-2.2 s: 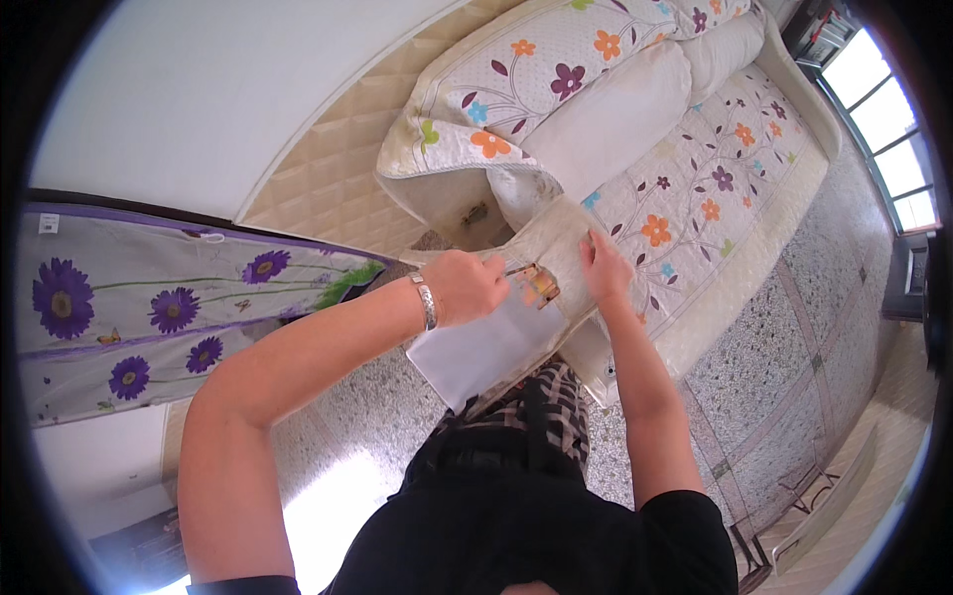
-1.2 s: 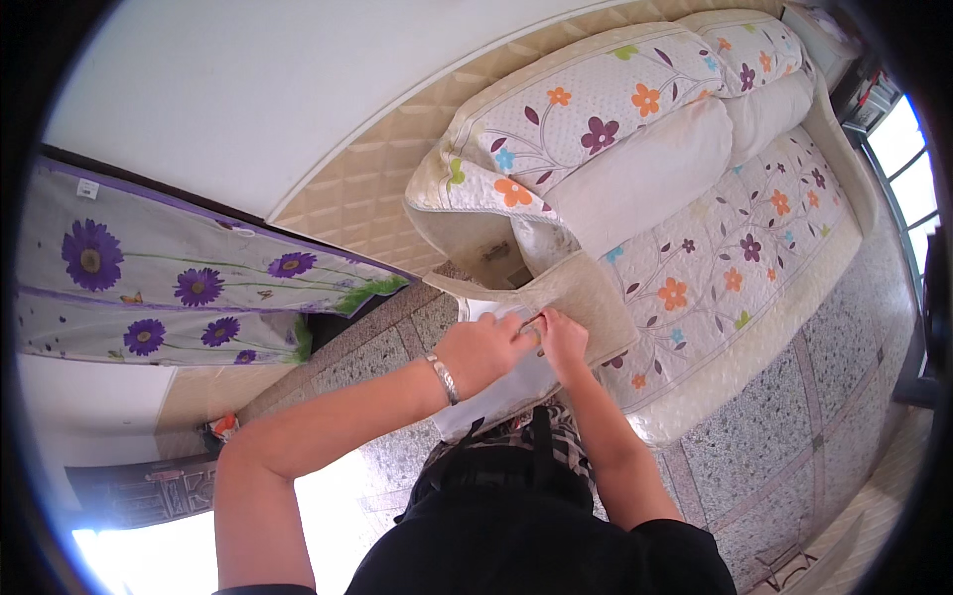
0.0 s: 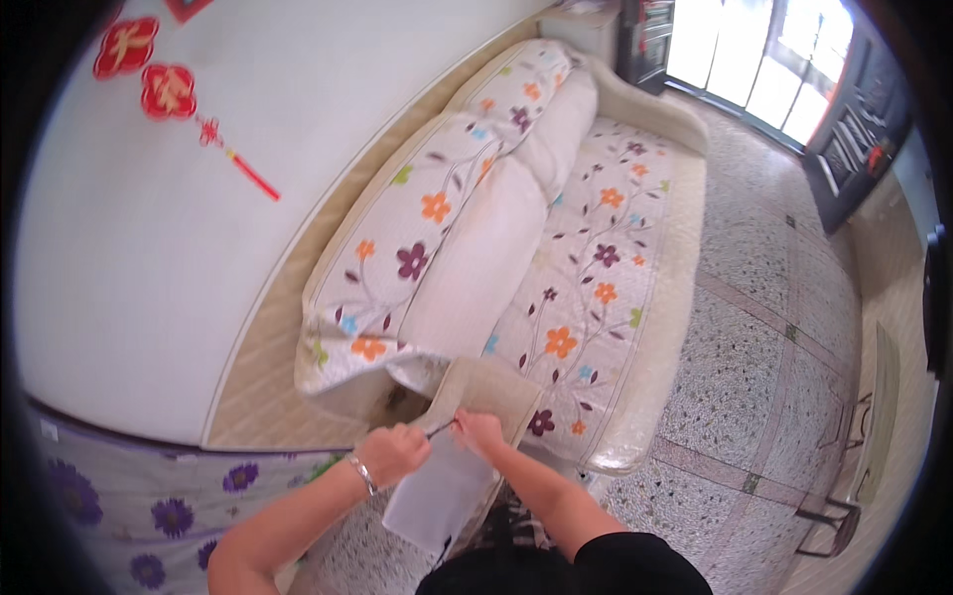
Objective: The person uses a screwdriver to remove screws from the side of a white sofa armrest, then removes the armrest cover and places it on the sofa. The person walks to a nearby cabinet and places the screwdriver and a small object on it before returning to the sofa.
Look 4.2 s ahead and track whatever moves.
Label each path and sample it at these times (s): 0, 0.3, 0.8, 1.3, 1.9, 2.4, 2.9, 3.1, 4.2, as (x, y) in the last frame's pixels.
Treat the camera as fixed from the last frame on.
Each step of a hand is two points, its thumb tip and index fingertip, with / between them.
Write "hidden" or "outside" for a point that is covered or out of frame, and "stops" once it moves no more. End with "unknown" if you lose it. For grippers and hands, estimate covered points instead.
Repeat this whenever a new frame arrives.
red and black screwdriver: (429, 434) (425, 427) (426, 420) (423, 406) (429, 404) (438, 398) (448, 406) (419, 394) (434, 395)
left hand: (414, 454)/(412, 451) (422, 442)/(414, 431) (422, 424)/(411, 418) (408, 410)/(398, 408) (420, 409)/(408, 400) (431, 404)/(421, 392) (433, 417)/(430, 415) (404, 386)/(395, 388) (422, 395)/(410, 388)
right hand: (454, 425)/(459, 426) (450, 421)/(455, 422) (457, 414)/(464, 413) (454, 414)/(458, 411) (455, 414)/(461, 410) (458, 410)/(465, 407) (462, 414)/(469, 406) (459, 411)/(466, 405) (463, 405)/(470, 405)

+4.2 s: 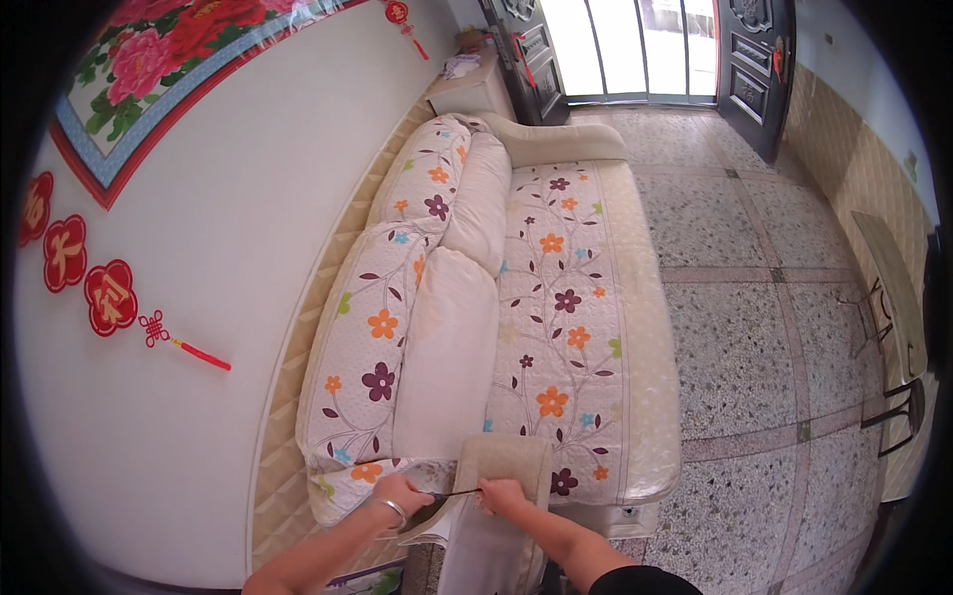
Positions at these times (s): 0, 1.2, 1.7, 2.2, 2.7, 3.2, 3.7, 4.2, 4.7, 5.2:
red and black screwdriver: (439, 497) (441, 493) (443, 495) (461, 491) (461, 496) (443, 506) (442, 512) outside outside outside
white sofa armrest with cream cover: (496, 518) (496, 518) (496, 518) (496, 518) (496, 518) (496, 518) (496, 518) (494, 529) (495, 538) (508, 522)
left hand: (427, 500)/(415, 498) (434, 495)/(419, 498) (433, 498)/(421, 505) (462, 507)/(457, 502) (463, 510)/(458, 509) (444, 518)/(429, 515) (436, 513)/(425, 519) outside outside outside
right hand: (477, 494)/(484, 492) (486, 490)/(492, 487) (486, 491)/(492, 488) (493, 485)/(498, 483) (495, 484)/(501, 481) (490, 488)/(496, 484) (489, 488)/(496, 482) (503, 481)/(512, 480) (506, 469)/(517, 463) (516, 448)/(524, 453)

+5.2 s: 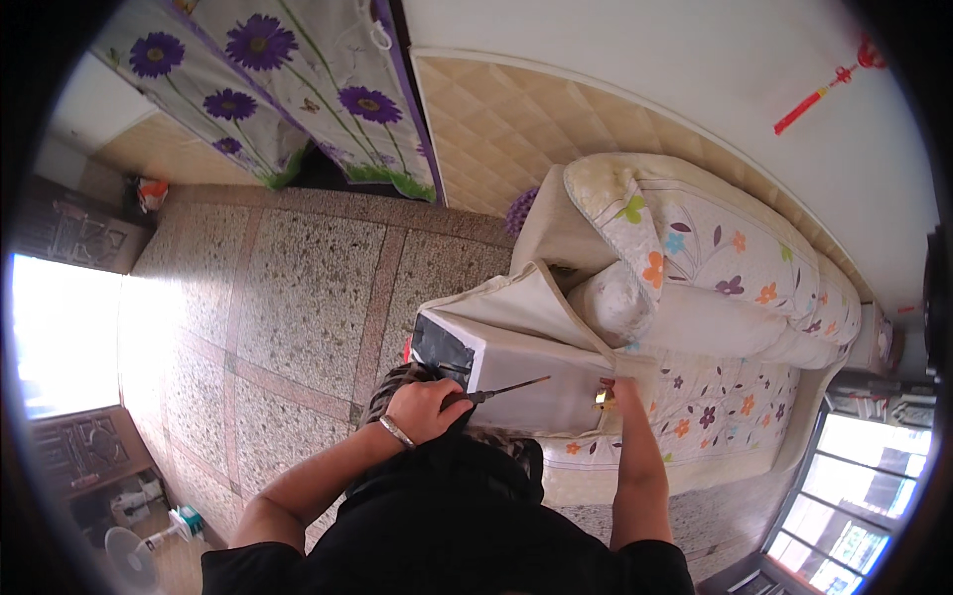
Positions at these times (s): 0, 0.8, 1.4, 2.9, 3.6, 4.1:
red and black screwdriver: (482, 396) (437, 394) (432, 389) hidden (437, 383) (473, 393)
white sofa armrest with cream cover: (536, 372) (519, 368) (514, 368) (528, 377) stops
left hand: (464, 405)/(454, 395) (423, 407)/(413, 401) (415, 399)/(409, 391) unknown
right hand: (608, 377)/(600, 382) (616, 380)/(615, 390) (617, 384)/(614, 393) (611, 379)/(608, 395) (643, 394)/(632, 396) (579, 499)/(573, 490)

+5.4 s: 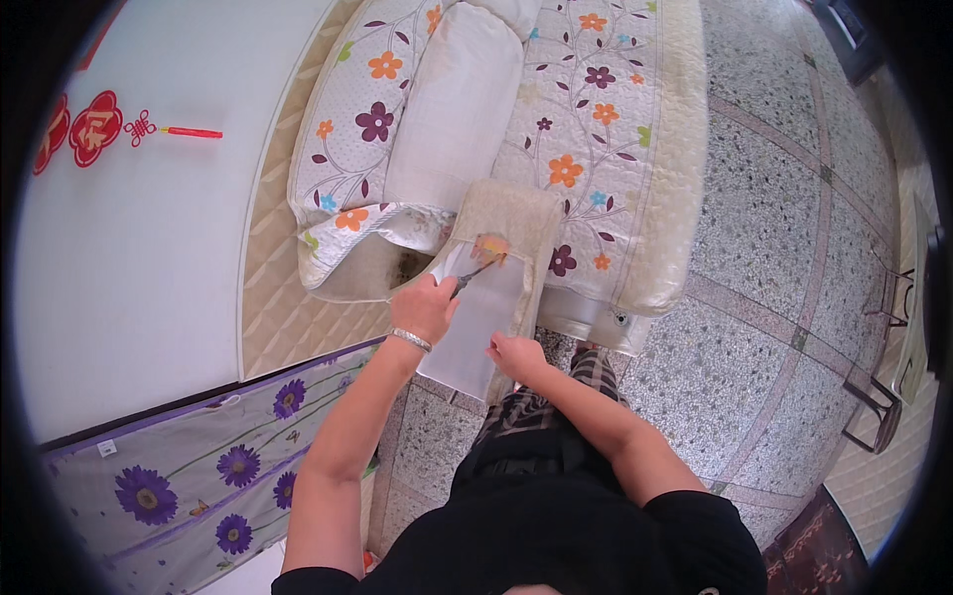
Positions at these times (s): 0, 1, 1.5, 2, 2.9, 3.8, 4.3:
red and black screwdriver: (460, 284) (499, 238) (495, 247) (470, 279) (347, 465) (364, 506) (357, 511)
white sofa armrest with cream cover: (488, 290) (500, 280) (500, 279) (503, 293) (390, 407) (392, 442) (399, 440)
left hand: (454, 302)/(448, 292) (496, 247)/(490, 234) (489, 264)/(479, 255) (468, 299)/(458, 293) (349, 483)/(341, 477) (351, 511)/(363, 519) (355, 522)/(351, 521)
right hand: (488, 351)/(498, 348) (500, 355)/(507, 343) (558, 194)/(562, 197) (536, 199)/(554, 212) (402, 354)/(424, 340) (390, 409)/(395, 383) (382, 422)/(388, 397)

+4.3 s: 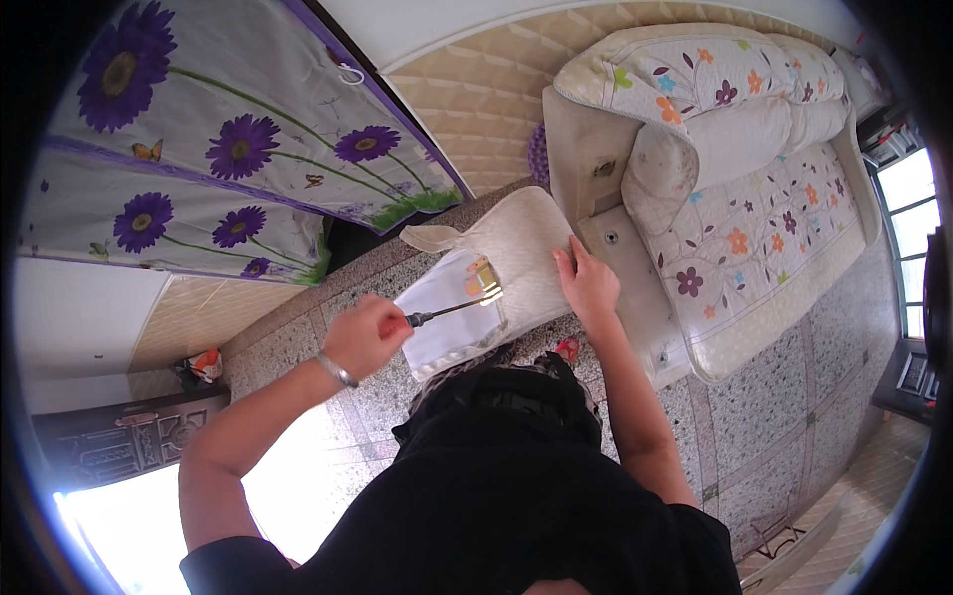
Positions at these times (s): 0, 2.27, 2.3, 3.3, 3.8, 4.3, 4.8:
red and black screwdriver: (426, 317) (433, 304) (431, 310) (415, 297) (410, 307) (421, 291) (418, 307)
left hand: (405, 328)/(399, 322) (400, 326)/(404, 314) (400, 333)/(409, 323) (396, 305)/(383, 289) (377, 306)/(373, 307) (383, 303)/(380, 303) (388, 309)/(390, 311)

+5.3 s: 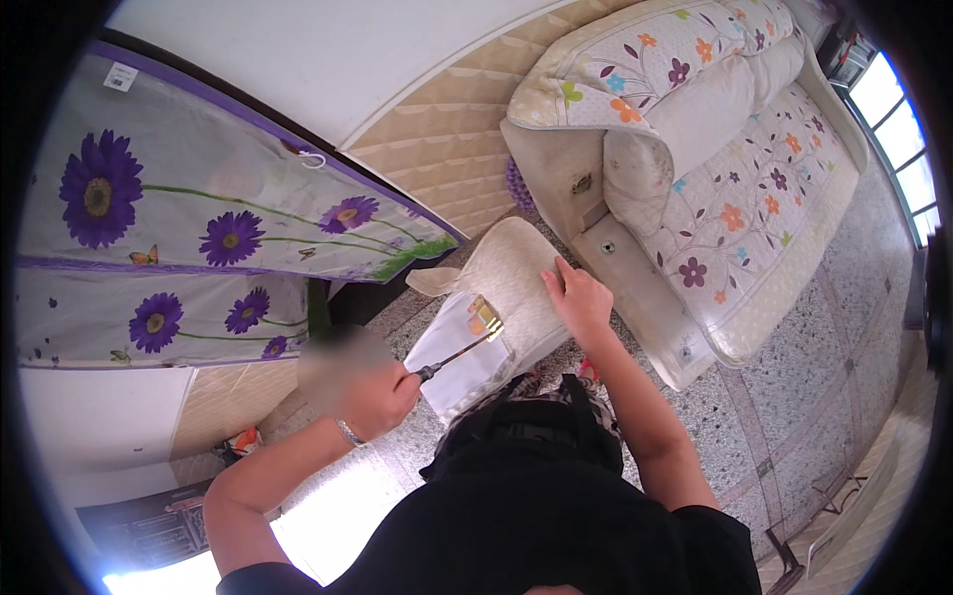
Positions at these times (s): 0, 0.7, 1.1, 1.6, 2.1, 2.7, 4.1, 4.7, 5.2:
red and black screwdriver: (432, 370) (431, 345) (420, 366) (447, 359) (459, 349) (451, 350) (434, 357) (438, 370) (449, 365)
left hand: (412, 391)/(405, 384) (391, 361)/(383, 352) (393, 388)/(394, 378) (408, 382)/(416, 365) (404, 378)/(398, 365) (393, 389)/(394, 375) (425, 366)/(408, 357) (423, 376)/(410, 392) (478, 389)/(465, 392)
right hand: (548, 274)/(561, 265) (543, 269)/(559, 269) (534, 267)/(550, 267) (546, 270)/(559, 267) (547, 270)/(560, 271) (543, 270)/(558, 267) (576, 262)/(590, 251) (580, 263)/(590, 251) (580, 272)/(591, 258)

